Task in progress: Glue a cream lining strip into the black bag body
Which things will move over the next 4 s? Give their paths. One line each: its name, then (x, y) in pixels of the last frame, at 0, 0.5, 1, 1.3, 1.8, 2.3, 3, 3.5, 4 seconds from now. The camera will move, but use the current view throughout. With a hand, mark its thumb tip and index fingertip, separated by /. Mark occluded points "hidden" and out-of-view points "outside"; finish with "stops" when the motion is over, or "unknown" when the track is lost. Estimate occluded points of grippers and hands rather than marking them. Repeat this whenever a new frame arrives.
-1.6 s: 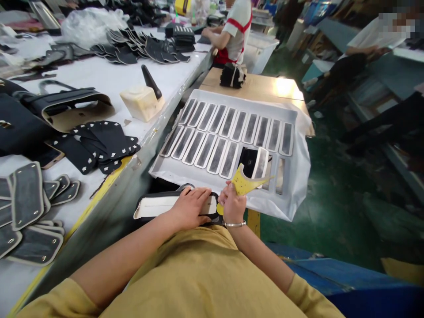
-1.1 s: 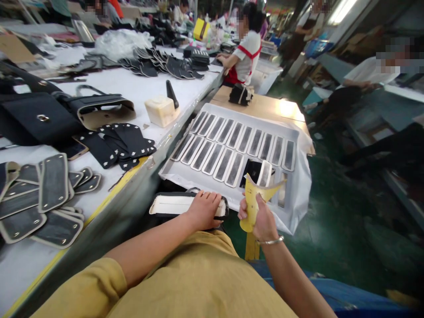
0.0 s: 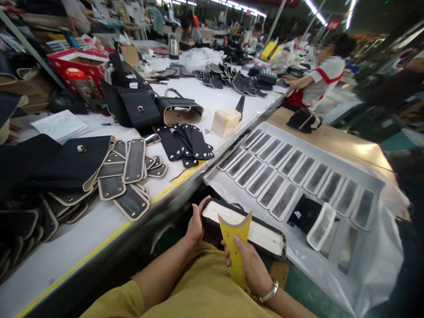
yellow plastic scraper: (235, 243) (216, 239) (194, 226) (195, 222) (200, 220) (202, 225) (208, 230) (261, 226) (313, 240)
black bag body with cream base: (244, 230) (241, 225) (242, 223) (243, 219) (246, 221) (247, 223) (248, 226) (235, 220) (247, 231)
left hand: (193, 206)/(208, 197) (192, 200)/(206, 195) (189, 196)/(208, 195) (197, 191)/(211, 193) (203, 193)/(211, 194) (205, 197)/(211, 196) (211, 200)/(211, 196) (209, 197)/(212, 198) (211, 203)/(212, 196)
right hand: (235, 235)/(224, 246) (209, 240)/(211, 256) (190, 223)/(188, 235) (192, 219)/(187, 231) (197, 216)/(192, 231) (198, 219)/(193, 232) (201, 229)/(199, 239) (257, 224)/(250, 218) (291, 236)/(291, 240)

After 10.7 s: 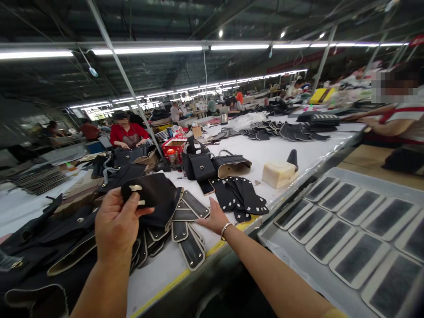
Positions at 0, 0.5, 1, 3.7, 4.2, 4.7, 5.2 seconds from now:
black studded base panel: (147, 192) (171, 218) (197, 246) outside outside outside outside
grey panel with cream edging: (195, 205) (201, 216) (207, 229) stops

